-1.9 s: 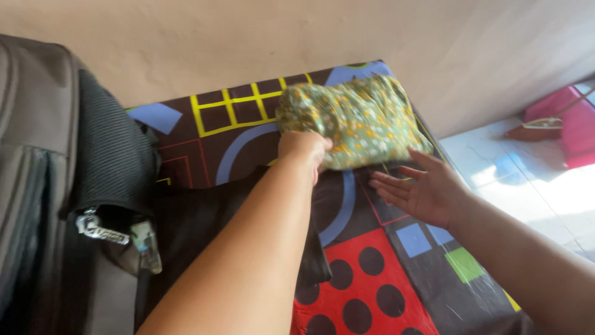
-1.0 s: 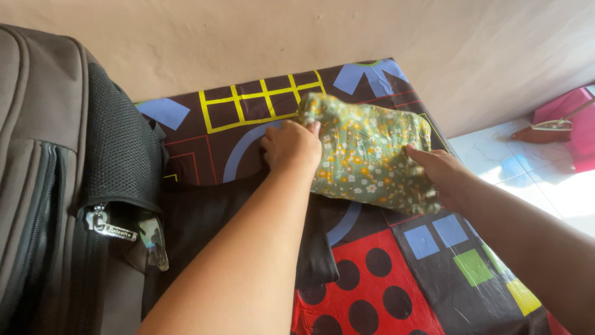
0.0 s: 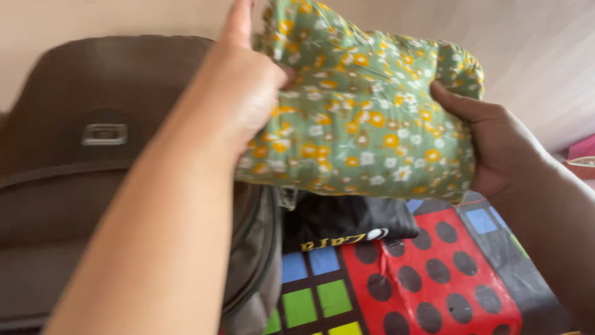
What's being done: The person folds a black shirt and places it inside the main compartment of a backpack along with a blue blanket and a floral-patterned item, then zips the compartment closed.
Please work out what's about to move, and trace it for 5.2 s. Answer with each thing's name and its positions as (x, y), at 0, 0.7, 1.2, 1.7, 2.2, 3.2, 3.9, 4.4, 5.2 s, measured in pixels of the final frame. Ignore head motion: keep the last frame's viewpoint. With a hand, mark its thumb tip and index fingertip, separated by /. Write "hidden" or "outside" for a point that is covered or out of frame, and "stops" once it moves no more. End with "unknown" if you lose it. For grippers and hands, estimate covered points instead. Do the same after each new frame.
green floral cloth: (363, 112) (210, 146) (219, 176) (235, 168) (197, 225) outside (57, 299) (157, 265) (206, 225)
brown backpack: (121, 181) (121, 181) (121, 181) (121, 181) (121, 181) (166, 203) (161, 217) (139, 204) (92, 219)
left hand: (286, 73)/(266, 1) (61, 125)/outside (255, 106)/(229, 93) (246, 90)/(222, 59) (222, 205)/(235, 151) (15, 134)/outside outside (203, 220)/(210, 206) (159, 128)/(163, 101)
right hand: (439, 83)/(410, 90) (278, 131)/(307, 88) (267, 179)/(252, 113) (293, 150)/(274, 107) (276, 183)/(225, 176) (219, 132)/(225, 125) (190, 38)/(185, 19) (172, 32)/(165, 8) (190, 235)/(160, 247)

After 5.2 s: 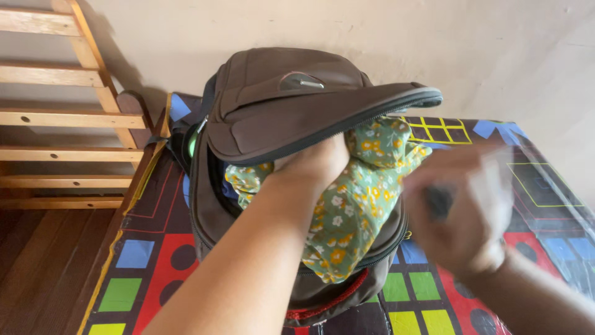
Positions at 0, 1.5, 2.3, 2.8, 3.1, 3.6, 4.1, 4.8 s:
green floral cloth: (349, 195) (339, 218) (357, 200) (344, 203) (344, 185) (348, 188) (343, 163) (367, 189)
left hand: (338, 117)/(332, 102) (352, 159)/(346, 129) (350, 86)/(345, 78) (308, 136)/(301, 120) (314, 148)/(276, 112) (325, 152)/(273, 172) (376, 186)/(325, 140) (358, 119)/(290, 137)
right hand: (410, 175)/(417, 171) (363, 168)/(373, 128) (358, 149)/(350, 119) (372, 167)/(352, 145) (362, 116)/(335, 66) (365, 108)/(343, 41) (388, 115)/(332, 49) (361, 109)/(330, 47)

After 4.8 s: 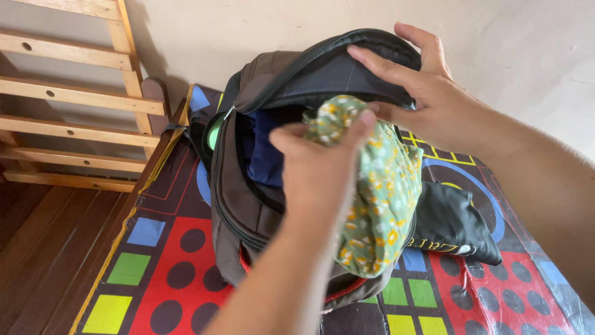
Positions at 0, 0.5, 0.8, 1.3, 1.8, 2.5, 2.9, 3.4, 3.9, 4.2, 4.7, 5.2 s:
green floral cloth: (372, 186) (352, 207) (350, 218) (352, 216) (364, 219) (408, 129) (407, 130) (376, 143) (347, 178) (355, 184) (341, 155) (335, 181)
brown backpack: (311, 172) (313, 179) (314, 181) (319, 179) (316, 176) (315, 184) (305, 186) (300, 185) (301, 183) (312, 189) (312, 183) (309, 192)
left hand: (370, 121)/(305, 133) (318, 161)/(301, 164) (330, 139)/(269, 150) (377, 152)/(332, 132) (364, 180)/(341, 169) (355, 138)/(338, 92) (340, 134)/(327, 109) (319, 141)/(279, 109) (290, 146)/(280, 120) (290, 157)/(280, 106) (416, 214)/(410, 185) (380, 188)/(366, 175)
right hand: (373, 113)/(351, 54) (379, 120)/(350, 60) (377, 121)/(348, 62) (375, 118)/(346, 59) (376, 118)/(349, 58) (402, 103)/(381, 54) (403, 113)/(383, 79) (413, 105)/(395, 88) (378, 146)/(357, 108) (389, 144)/(405, 116) (387, 113)/(393, 83) (402, 120)/(368, 93)

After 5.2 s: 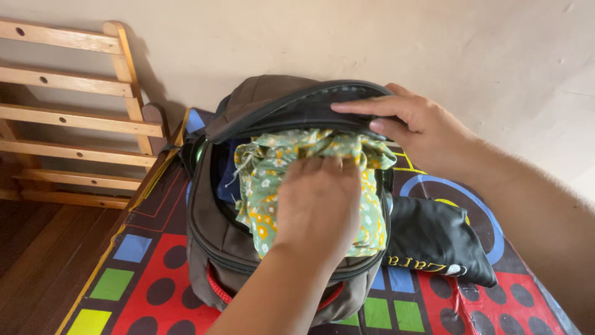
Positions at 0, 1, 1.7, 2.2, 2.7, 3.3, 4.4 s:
green floral cloth: (314, 186) (334, 185) (339, 199) (354, 200) (375, 208) (339, 215) (291, 203)
brown backpack: (290, 195) (290, 175) stops
left hand: (355, 191)/(343, 180) (293, 130)/(275, 138) (313, 97)/(306, 91) (316, 108)/(309, 97) (312, 105)/(302, 90) (312, 128)/(296, 106) (362, 187)/(377, 152)
right hand: (369, 129)/(337, 105) (382, 162)/(383, 151) (359, 139)/(362, 127) (349, 124)/(338, 113) (348, 129)/(339, 124) (358, 165)/(355, 149) (375, 187)/(371, 174)

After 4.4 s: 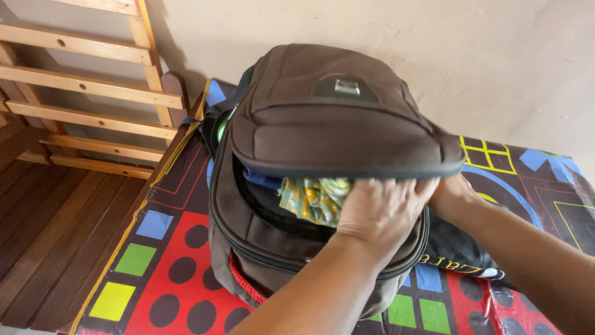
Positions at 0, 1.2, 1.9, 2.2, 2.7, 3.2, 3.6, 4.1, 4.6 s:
green floral cloth: (321, 200) (380, 183) (382, 193) (385, 199) (390, 201) (391, 205) (391, 214) (388, 207) (422, 213)
brown backpack: (321, 172) (340, 188) (360, 187) (366, 187) (372, 190) (360, 188) (353, 189) (347, 181) (368, 183)
left hand: (414, 195)/(438, 157) (393, 64)/(408, 70) (431, 18)/(408, 22) (428, 14)/(410, 17) outside/(427, 5) (445, 11)/(425, 9) (444, 20)/(434, 13) (424, 12)/(407, 11) (471, 47)/(455, 41)
right hand: (411, 188)/(407, 173) (400, 205)/(401, 135) (348, 135)/(382, 106) (362, 145)/(386, 131) (371, 148)/(395, 113) (349, 138)/(358, 117) (353, 152)/(356, 148) (364, 145)/(356, 133) (383, 155)/(385, 144)

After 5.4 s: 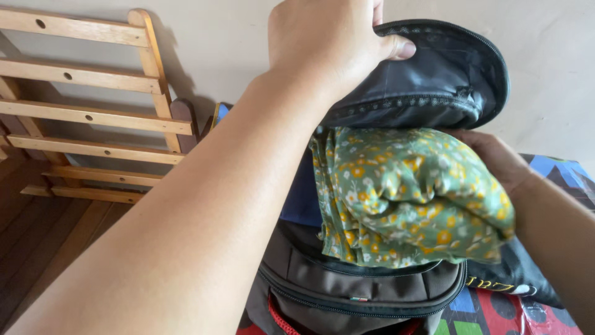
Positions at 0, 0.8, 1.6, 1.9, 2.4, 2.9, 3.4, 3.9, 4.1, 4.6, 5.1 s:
green floral cloth: (409, 195) (396, 204) (395, 190) (398, 188) (402, 183) (383, 202) (403, 215) (354, 226) (358, 251) (436, 256) (413, 238)
brown backpack: (363, 195) hidden (338, 187) stops
right hand: (441, 137)/(419, 141) (414, 135)/(397, 127) (432, 108)/(401, 118) (438, 112)/(403, 124) (448, 121)/(413, 130) (387, 137)/(372, 132) (425, 129)/(405, 131) (446, 234)/(446, 242) (438, 199)/(435, 191) (401, 216)/(383, 151) (397, 193)/(364, 118)

